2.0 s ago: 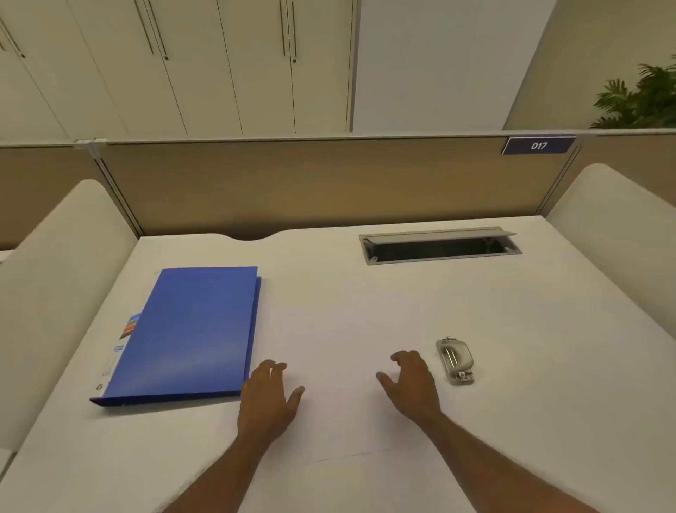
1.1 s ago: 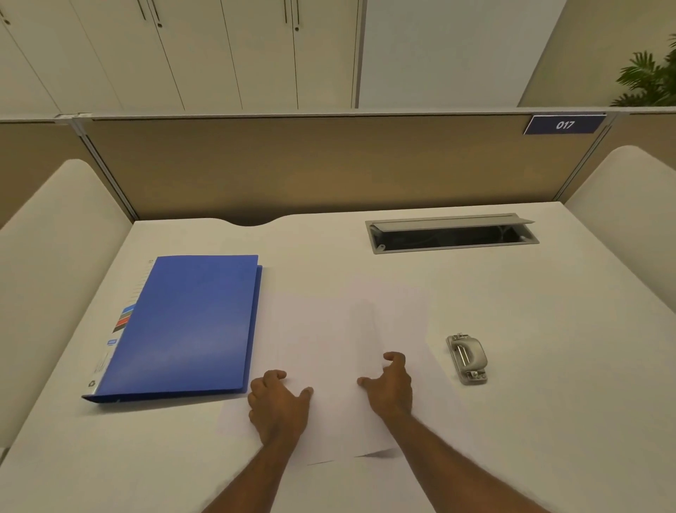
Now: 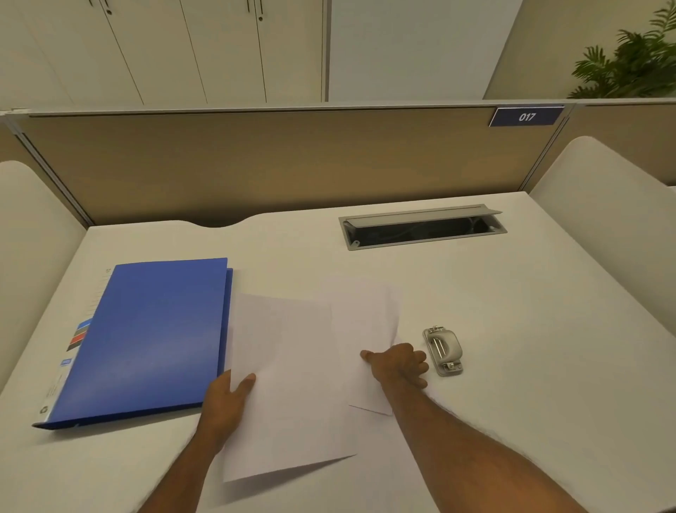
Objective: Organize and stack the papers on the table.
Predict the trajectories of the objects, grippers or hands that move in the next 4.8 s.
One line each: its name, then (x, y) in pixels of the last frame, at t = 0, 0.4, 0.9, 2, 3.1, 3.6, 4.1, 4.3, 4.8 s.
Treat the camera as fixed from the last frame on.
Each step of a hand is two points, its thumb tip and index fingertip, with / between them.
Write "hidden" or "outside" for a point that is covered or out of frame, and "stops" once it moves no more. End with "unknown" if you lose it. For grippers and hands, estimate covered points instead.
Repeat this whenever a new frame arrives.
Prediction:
white paper sheets: (290, 383) (288, 381) (289, 376) (292, 388) (281, 395) (298, 386) (325, 359) (340, 357) (404, 333)
white paper sheet: (386, 450) (386, 450) (386, 450) (386, 450) (358, 363) (303, 383) hidden hidden hidden
left hand: (252, 373)/(248, 371) (252, 372)/(247, 368) (258, 363)/(251, 359) (257, 386)/(247, 373) (261, 387)/(250, 374) (273, 383)/(259, 369) (282, 368)/(278, 347) (286, 354)/(288, 339) (344, 434)/(310, 403)
right hand: (362, 354)/(399, 356) (384, 342)/(392, 336) (404, 338)/(406, 331) (402, 396)/(441, 386) (396, 344)/(402, 335) (330, 387)/(355, 372) (364, 351)/(359, 353) (372, 360)/(370, 343) (431, 349)/(431, 333)

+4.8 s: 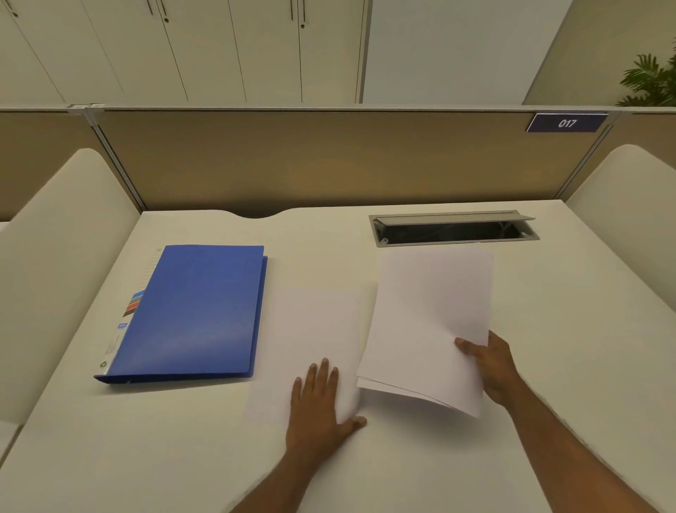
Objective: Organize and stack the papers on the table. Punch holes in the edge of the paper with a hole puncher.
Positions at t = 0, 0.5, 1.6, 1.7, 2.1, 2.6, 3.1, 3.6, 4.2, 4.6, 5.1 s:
white paper sheets: (429, 326) (426, 340) (367, 359) (363, 348) (387, 278) (396, 291) (381, 295) (379, 360) (387, 364) (404, 361) (411, 361)
white paper sheet: (308, 351) (312, 343) (358, 352) hidden hidden hidden hidden hidden hidden hidden hidden
left hand: (366, 415)/(334, 385) (335, 378)/(331, 357) (330, 359)/(306, 339) (311, 332)/(280, 322) (341, 283)/(335, 267) (352, 292)/(344, 271) (341, 311)/(339, 300) (343, 347)/(340, 337) (353, 352)/(348, 335) (371, 349)/(366, 332) (379, 347)/(374, 332)
right hand: (455, 343)/(456, 329) (455, 350)/(457, 332) (400, 367)/(394, 347) (402, 358)/(398, 337) (422, 295)/(428, 281) (433, 294)/(438, 278) (421, 313)/(420, 305) (418, 353)/(419, 343) (475, 334)/(473, 337) (478, 344)/(476, 342) (478, 346)/(472, 342)

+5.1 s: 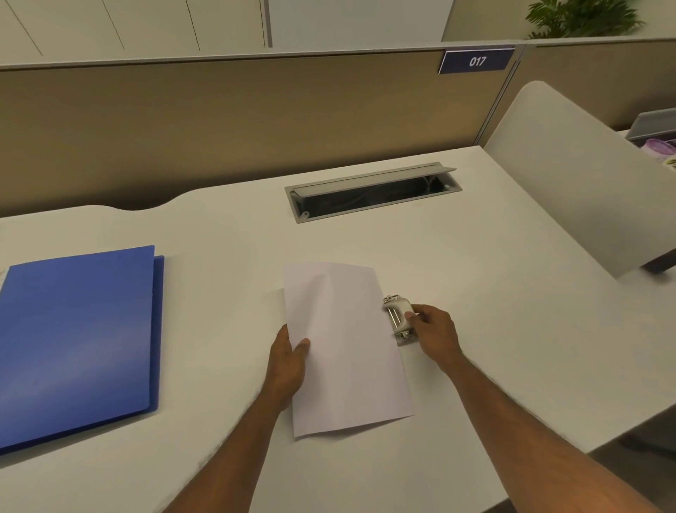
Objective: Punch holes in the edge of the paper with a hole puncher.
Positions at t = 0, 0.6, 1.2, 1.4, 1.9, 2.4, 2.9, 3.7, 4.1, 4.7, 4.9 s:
white paper sheets: (342, 347) (348, 342) (350, 342) (350, 342) (348, 341) (348, 342) (338, 342) (304, 341) (301, 304) (314, 342) (313, 343)
left hand: (305, 340)/(300, 323) (312, 339)/(304, 326) (312, 339)/(303, 325) (312, 338)/(303, 326) (312, 338)/(303, 324) (311, 339)/(304, 325) (300, 341)/(291, 327) (268, 340)/(264, 324) (245, 338)/(247, 354) (268, 362)/(268, 363) (262, 360)/(258, 356)
right hand: (409, 316)/(403, 313) (407, 317)/(402, 315) (400, 319)/(407, 321) (405, 320)/(418, 326) (403, 319)/(427, 332) (404, 317)/(419, 325) (408, 317)/(413, 323) (330, 404)/(302, 364) (346, 331)/(349, 316) (346, 363)/(366, 355) (378, 365)/(387, 355)

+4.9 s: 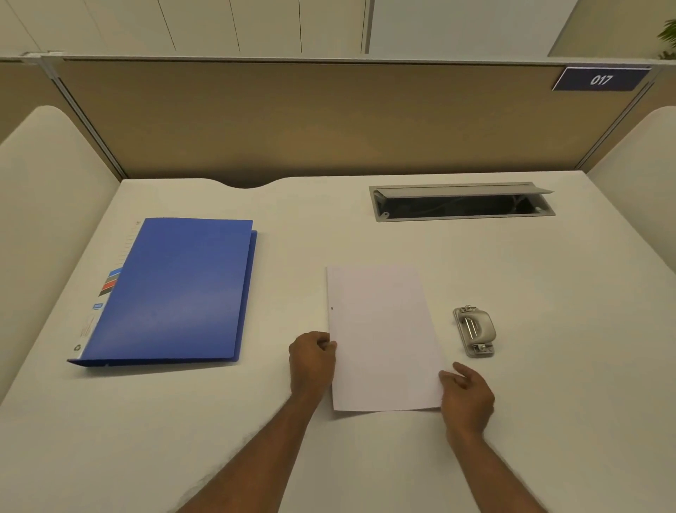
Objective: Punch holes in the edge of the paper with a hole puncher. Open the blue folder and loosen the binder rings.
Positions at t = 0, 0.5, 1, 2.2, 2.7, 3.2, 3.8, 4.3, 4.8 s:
blue ring binder folder: (175, 290) (175, 290) (184, 290) (227, 341) (213, 346) (138, 359) (138, 355) (142, 350) (145, 350)
left hand: (332, 341)/(328, 336) (299, 326)/(293, 319) (136, 305)/(81, 303) (206, 428)/(145, 359) (149, 409)/(131, 376) (47, 425)/(66, 431) (150, 354)/(160, 356) (156, 349)/(165, 365) (136, 340)/(160, 363)
right hand: (443, 373)/(452, 366) (436, 367)/(443, 358) (231, 319)/(251, 312) (302, 353)/(306, 373) (272, 368)/(281, 350) (276, 370)/(282, 362) (193, 368)/(189, 359) (175, 385)/(168, 363) (180, 384)/(171, 363)

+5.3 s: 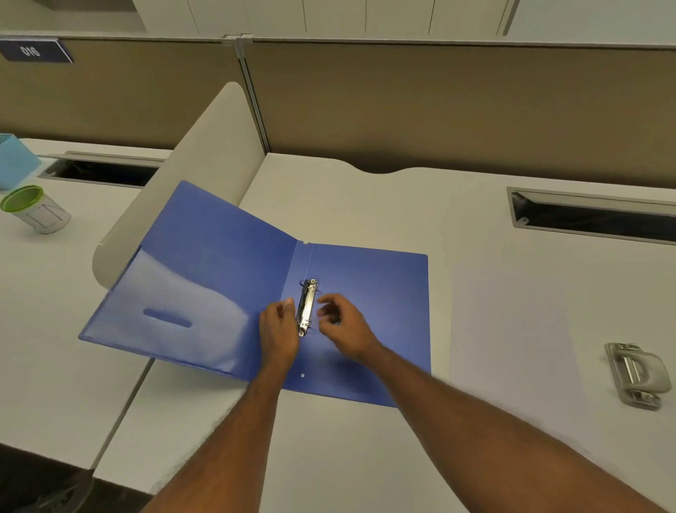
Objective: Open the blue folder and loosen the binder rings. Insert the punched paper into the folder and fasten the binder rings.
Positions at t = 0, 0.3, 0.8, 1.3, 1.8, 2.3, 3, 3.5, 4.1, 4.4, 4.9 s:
white paper sheets: (513, 344) (513, 344) (513, 344) (513, 351) (519, 354) (474, 309) (356, 307) (361, 308) (360, 304) (360, 304) (360, 311)
left hand: (287, 297)/(297, 316) (358, 308)/(353, 301) (461, 378)/(456, 343) (462, 386)/(454, 346) (464, 389)/(456, 347) (399, 322)/(405, 330) (299, 321)/(302, 331) (302, 314)/(298, 318) (303, 290)/(303, 295) (311, 281)/(311, 275) (316, 281)/(312, 274)
right hand: (322, 325)/(317, 306) (450, 326)/(452, 315) (559, 377)/(595, 380) (541, 342)/(567, 375) (552, 364)/(557, 351) (519, 327)/(520, 306) (388, 312)/(393, 294) (390, 309)/(397, 292) (391, 303)/(398, 287) stops

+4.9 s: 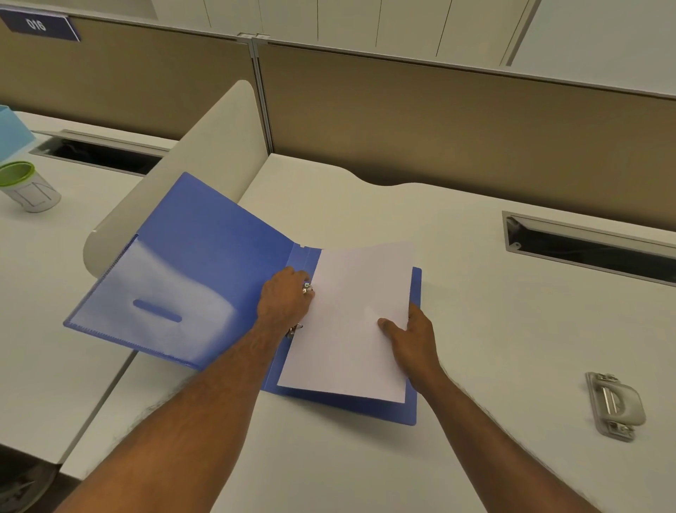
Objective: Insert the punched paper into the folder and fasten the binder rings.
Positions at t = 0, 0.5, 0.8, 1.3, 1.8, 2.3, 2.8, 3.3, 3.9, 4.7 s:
left hand: (311, 287)/(307, 279) (297, 310)/(285, 326) (302, 313)/(289, 336) (297, 316)/(287, 332) (299, 319)/(287, 337) (299, 319)/(287, 334) (296, 316)/(289, 332) (299, 300)/(286, 307) (295, 301)/(289, 305) (304, 297)/(300, 298)
right hand: (382, 317)/(392, 299) (386, 330)/(395, 316) (384, 334)/(394, 322) (387, 334)/(406, 327) (387, 339)/(404, 340) (387, 340)/(405, 340) (388, 339)/(406, 339) (388, 339)/(405, 342) (384, 338)/(409, 327) (379, 342)/(408, 317)

